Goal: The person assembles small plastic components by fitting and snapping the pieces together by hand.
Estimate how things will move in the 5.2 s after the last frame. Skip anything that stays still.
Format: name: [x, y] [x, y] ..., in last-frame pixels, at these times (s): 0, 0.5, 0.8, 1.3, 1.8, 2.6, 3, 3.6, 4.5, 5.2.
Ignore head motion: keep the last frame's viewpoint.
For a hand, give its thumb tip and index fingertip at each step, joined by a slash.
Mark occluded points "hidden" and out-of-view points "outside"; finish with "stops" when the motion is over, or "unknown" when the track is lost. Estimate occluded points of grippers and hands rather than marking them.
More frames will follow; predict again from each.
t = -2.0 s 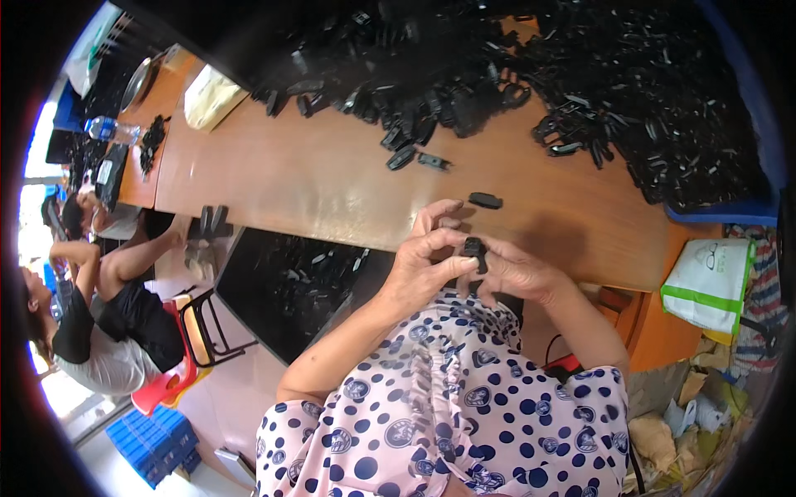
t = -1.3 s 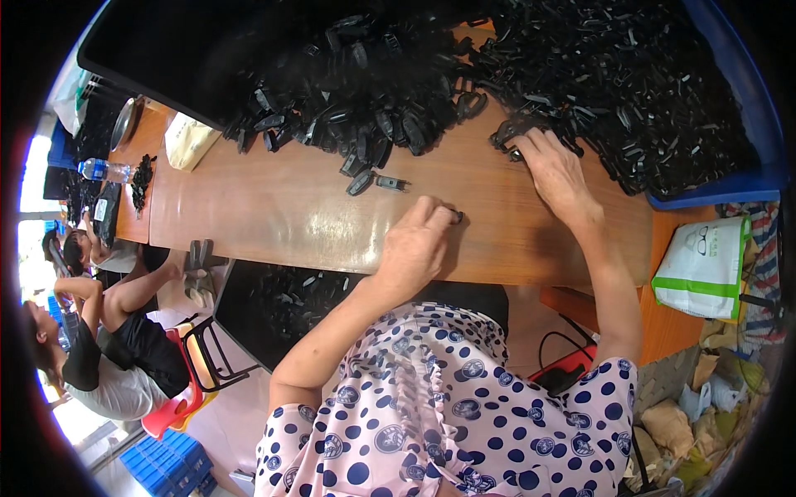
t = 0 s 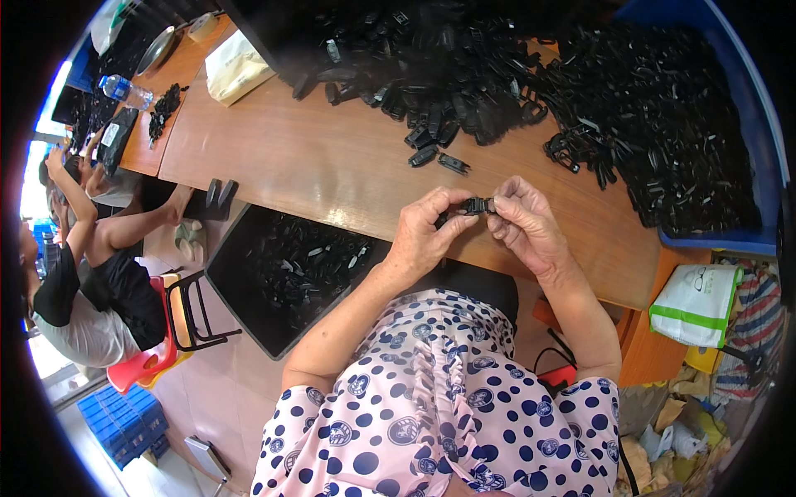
black plastic clip body: [468, 207] [485, 234] [519, 236] [459, 253] hidden hidden hidden hidden hidden hidden
black plastic clip frame: [490, 206] [497, 237] [522, 245] [459, 258] hidden hidden hidden hidden hidden hidden
black plastic clip body: [453, 164] [453, 164] [453, 164] [453, 164] [451, 165] [471, 216] [476, 230] [511, 231] hidden hidden
black plastic clip frame: hidden hidden hidden hidden [568, 157] [491, 217] [490, 231] [516, 247] hidden hidden
black plastic clip body: [423, 157] [423, 157] [423, 157] [423, 157] [423, 157] [423, 157] [423, 157] [423, 157] [423, 156] [448, 198]
black plastic clip frame: hidden hidden hidden hidden hidden hidden hidden hidden [558, 142] [484, 196]
left hand: [471, 219]/[469, 197] [481, 243]/[483, 224] [516, 251]/[512, 230] [467, 271]/[466, 250] [435, 186]/[437, 165] [474, 226]/[475, 208] [474, 240]/[475, 218] [511, 239]/[509, 224] [420, 170]/[417, 154] [456, 208]/[445, 194]
right hand: [501, 199]/[505, 195] [502, 235]/[503, 233] [513, 241]/[496, 224] [494, 264]/[483, 243] [567, 162]/[574, 150] [500, 216]/[492, 211] [496, 232]/[492, 228] [511, 238]/[485, 230] [567, 159]/[566, 154] [491, 199]/[494, 186]

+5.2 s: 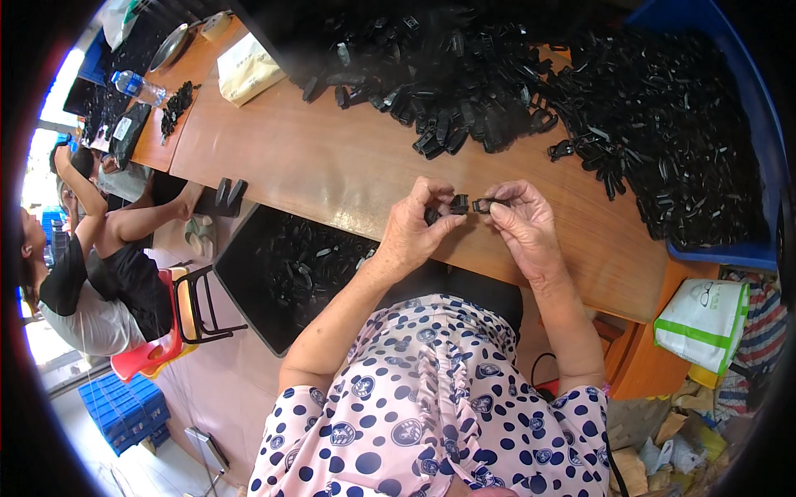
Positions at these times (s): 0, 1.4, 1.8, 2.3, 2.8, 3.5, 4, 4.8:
black plastic clip body: [453, 206] [510, 237] [464, 241] hidden hidden hidden hidden hidden
black plastic clip frame: [489, 205] [516, 254] [468, 251] hidden hidden hidden hidden hidden
black plastic clip body: hidden hidden hidden hidden [424, 114] [461, 197] [472, 217] [501, 235]
black plastic clip frame: hidden hidden hidden hidden [585, 142] [482, 200] [492, 220] [512, 239]
left hand: [461, 216]/[450, 202] [509, 252]/[506, 235] [465, 257]/[464, 243] [426, 159]/[410, 149] [438, 125]/[431, 121] [460, 205]/[467, 193] [470, 226]/[477, 203] [500, 248]/[503, 228]
right hand: [495, 208]/[499, 195] [508, 242]/[481, 236] [495, 244]/[482, 224] [568, 155]/[569, 146] [580, 143]/[579, 144] [490, 203]/[489, 191] [498, 220]/[495, 210] [500, 237]/[494, 229]

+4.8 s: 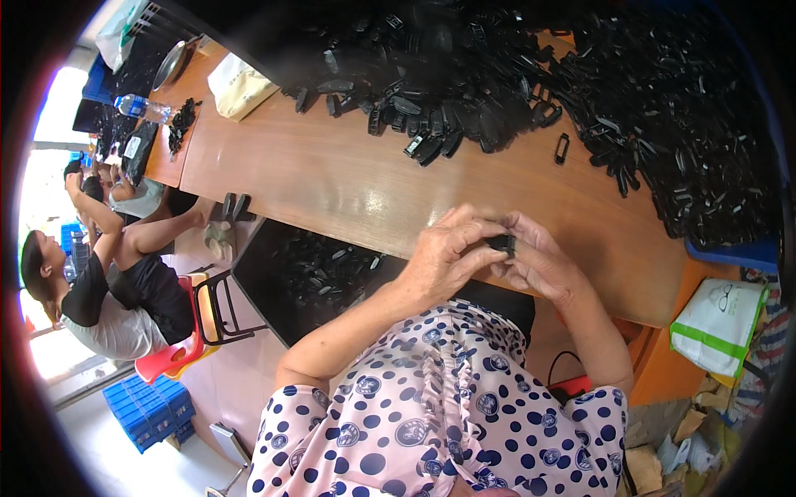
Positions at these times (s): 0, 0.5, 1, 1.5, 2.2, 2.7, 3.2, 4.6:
black plastic clip body: [498, 242] [486, 221] [481, 221] hidden hidden hidden hidden hidden
black plastic clip frame: [510, 247] [493, 228] [489, 227] hidden hidden hidden hidden hidden
black plastic clip body: [417, 145] [417, 145] [417, 145] [426, 141] [465, 213] [466, 231] [481, 249] [470, 258]
black plastic clip frame: [562, 149] [562, 149] [562, 149] [557, 137] [488, 216] [487, 233] [498, 255] [475, 265]
left hand: [495, 257]/[498, 236] [495, 230]/[510, 221] [483, 220]/[497, 211] [421, 164]/[435, 154] [467, 224]/[465, 198] [469, 242]/[469, 222] [479, 258]/[483, 239] [471, 265]/[478, 250]
right hand: [497, 244]/[492, 235] [494, 229]/[470, 226] [487, 237]/[477, 236] [548, 143]/[563, 129] [499, 214]/[495, 209] [494, 230]/[494, 225] [497, 249]/[500, 251] [478, 266]/[458, 271]

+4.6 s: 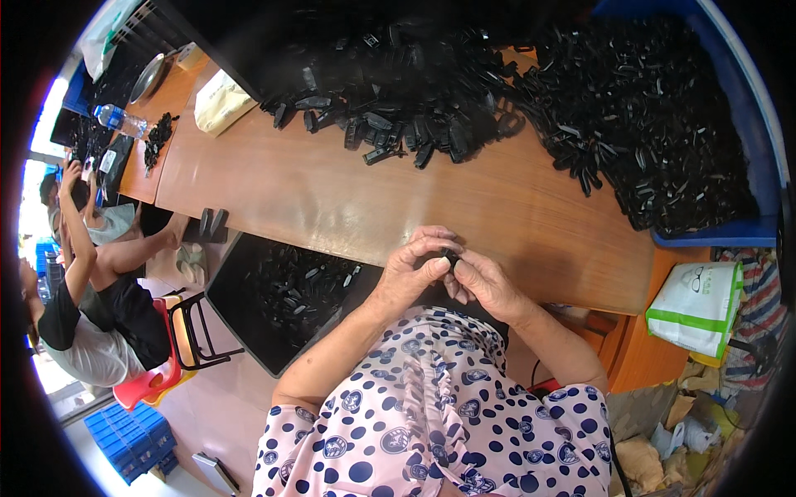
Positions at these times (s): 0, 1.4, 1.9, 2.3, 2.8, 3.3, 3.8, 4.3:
black plastic clip body: [378, 154] [378, 154] [378, 154] [382, 159] [451, 225] [460, 251] [457, 265] [468, 242]
black plastic clip frame: hidden hidden hidden [581, 157] [476, 229] [484, 251] [469, 267] [478, 261]
left hand: [450, 264]/[455, 251] [402, 285]/[400, 273] [347, 231]/[338, 216] [378, 167]/[371, 152] [455, 236]/[455, 213] [459, 261]/[465, 239] [448, 274]/[452, 255] [465, 251]/[470, 237]
right hand: [456, 266]/[436, 273] [433, 305]/[425, 274] [569, 159]/[588, 164] [570, 156]/[579, 150] [479, 241]/[478, 221] [480, 265]/[478, 248] [473, 267]/[472, 261] [479, 240]/[439, 251]

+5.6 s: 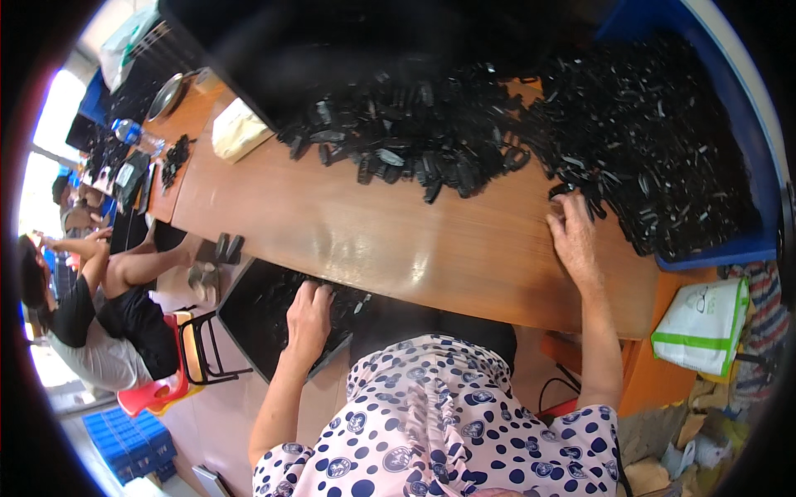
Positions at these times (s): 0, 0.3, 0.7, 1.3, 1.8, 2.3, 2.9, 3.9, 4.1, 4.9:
black plastic clip body: hidden hidden [357, 166] [456, 252] [463, 273] [461, 281] [492, 260] hidden hidden hidden
black plastic clip frame: hidden [563, 183] [580, 190] [479, 258] [480, 276] [474, 285] [492, 278] hidden hidden hidden
black plastic clip body: hidden hidden hidden hidden hidden hidden hidden [448, 199] [461, 226] [484, 246]
black plastic clip frame: hidden hidden hidden [564, 188] [564, 188] [564, 188] [564, 188] [538, 208] [503, 226] [507, 248]
left hand: [328, 301]/[328, 294] [300, 320]/[295, 311] [367, 177]/[363, 156] [456, 267]/[459, 244] [460, 284]/[467, 264] [455, 291]/[458, 274] [488, 261]/[496, 254] [457, 205]/[455, 182] [462, 241]/[461, 220] [483, 260]/[482, 242]
right hand: [552, 218]/[558, 200] [562, 188]/[562, 171] [594, 175]/[594, 157] [482, 257]/[482, 245] [485, 277]/[483, 269] [474, 282]/[476, 277] [497, 273]/[466, 268] [543, 203]/[540, 194] [514, 230]/[515, 218] [506, 252]/[503, 235]

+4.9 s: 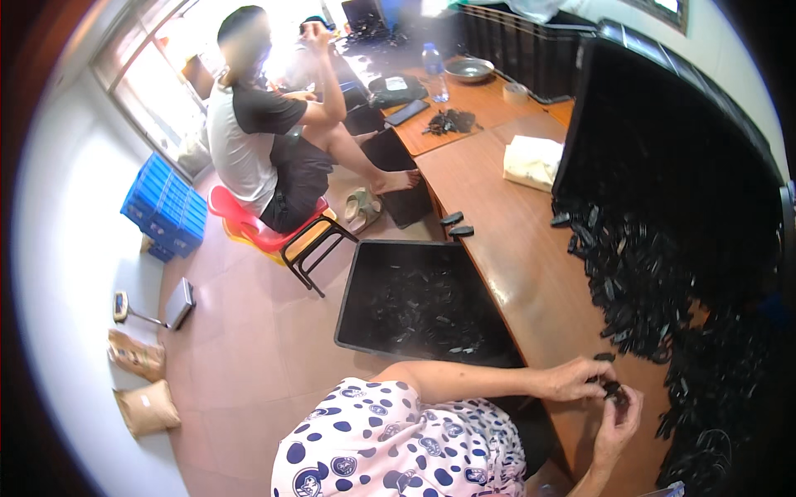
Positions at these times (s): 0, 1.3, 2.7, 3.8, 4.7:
black plastic clip body: [607, 386] [581, 389] hidden hidden hidden
black plastic clip frame: [619, 398] [595, 396] hidden hidden hidden
black plastic clip body: [603, 358] [603, 358] [603, 358] [596, 380] [585, 409]
black plastic clip frame: hidden hidden hidden [613, 389] [585, 419]
left hand: [600, 394]/[607, 383] [573, 391]/[585, 383] [596, 382]/[594, 380] [592, 392]/[601, 380] [577, 414]/[590, 405]
right hand: [613, 401]/[621, 389] [594, 396]/[596, 395] [623, 421]/[632, 413] [622, 392]/[624, 388] [587, 417]/[583, 413]

